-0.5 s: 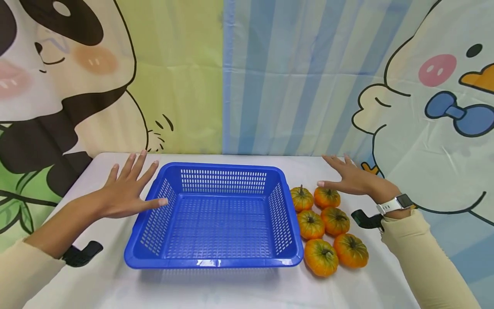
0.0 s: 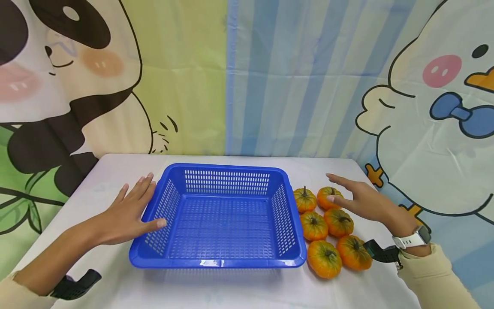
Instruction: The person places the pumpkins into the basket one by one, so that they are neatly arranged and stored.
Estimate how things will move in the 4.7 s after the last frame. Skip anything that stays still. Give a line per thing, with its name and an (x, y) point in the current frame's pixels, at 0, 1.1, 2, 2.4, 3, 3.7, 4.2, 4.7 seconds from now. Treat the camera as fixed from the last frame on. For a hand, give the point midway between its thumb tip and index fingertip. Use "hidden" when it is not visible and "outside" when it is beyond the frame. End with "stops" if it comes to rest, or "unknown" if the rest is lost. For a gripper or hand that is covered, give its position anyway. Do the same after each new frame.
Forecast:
small orange pumpkin: (324, 259) (324, 259) (318, 261) (315, 263) (318, 258) (317, 234) (306, 223) (284, 206)
left hand: (156, 201) (153, 227) stops
right hand: (326, 188) (325, 248) (313, 249) (309, 253) (315, 246) (317, 224) (305, 214) (283, 197)

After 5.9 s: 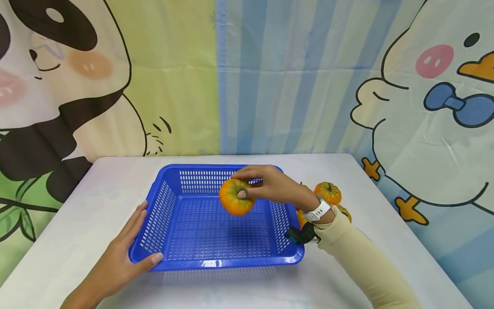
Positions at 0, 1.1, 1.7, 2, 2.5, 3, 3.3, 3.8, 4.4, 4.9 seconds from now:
small orange pumpkin: (237, 197) (199, 203) (175, 222) (168, 228) (168, 241) (173, 245) stops
right hand: (233, 188) (190, 197) (165, 216) (157, 224) (159, 236) (165, 239) (167, 242) (165, 239) (159, 225) (168, 212)

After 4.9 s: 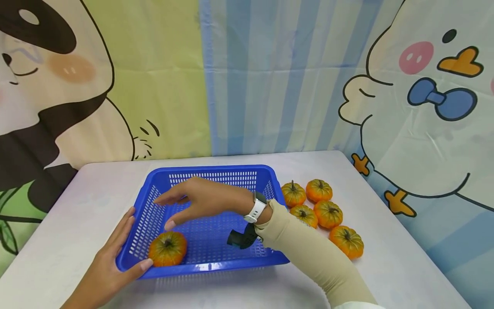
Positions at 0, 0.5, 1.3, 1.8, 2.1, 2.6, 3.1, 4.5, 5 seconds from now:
right hand: (157, 217) (179, 207) (203, 218) (214, 221) (220, 223) (248, 214) (283, 210) (297, 213) (294, 219)

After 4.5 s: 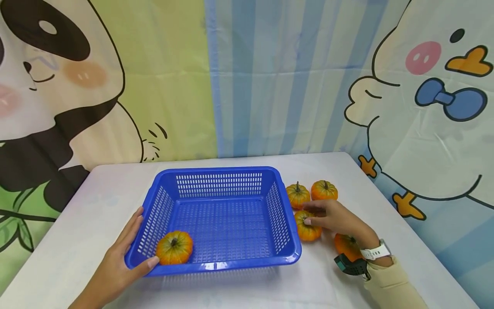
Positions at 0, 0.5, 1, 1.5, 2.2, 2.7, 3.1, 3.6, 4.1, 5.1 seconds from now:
small orange pumpkin: (308, 226) (306, 227) (305, 225) (304, 216) (306, 207) (307, 200) (303, 198) (294, 196) (283, 195) (261, 190)
right hand: (302, 214) (299, 220) (301, 218) (303, 208) (308, 200) (310, 194) (307, 192) (297, 189) (285, 188) (263, 183)

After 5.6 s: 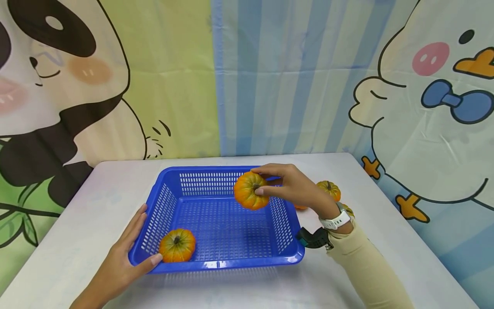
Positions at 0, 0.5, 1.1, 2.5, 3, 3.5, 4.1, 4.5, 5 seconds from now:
small orange pumpkin: (252, 191) (240, 190) (226, 202) (219, 237) (220, 245) (218, 246) (213, 247) stops
right hand: (252, 183) (239, 183) (220, 195) (210, 233) (210, 241) (213, 243) (211, 238) (210, 232) (214, 228)

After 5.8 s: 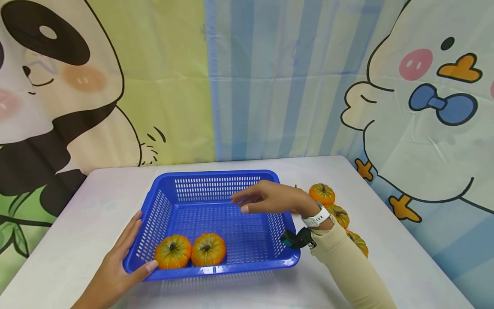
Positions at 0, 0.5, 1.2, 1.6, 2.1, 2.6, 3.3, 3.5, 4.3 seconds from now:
right hand: (234, 207) (255, 197) (277, 181) (283, 176) (291, 176) (292, 181) (289, 192) stops

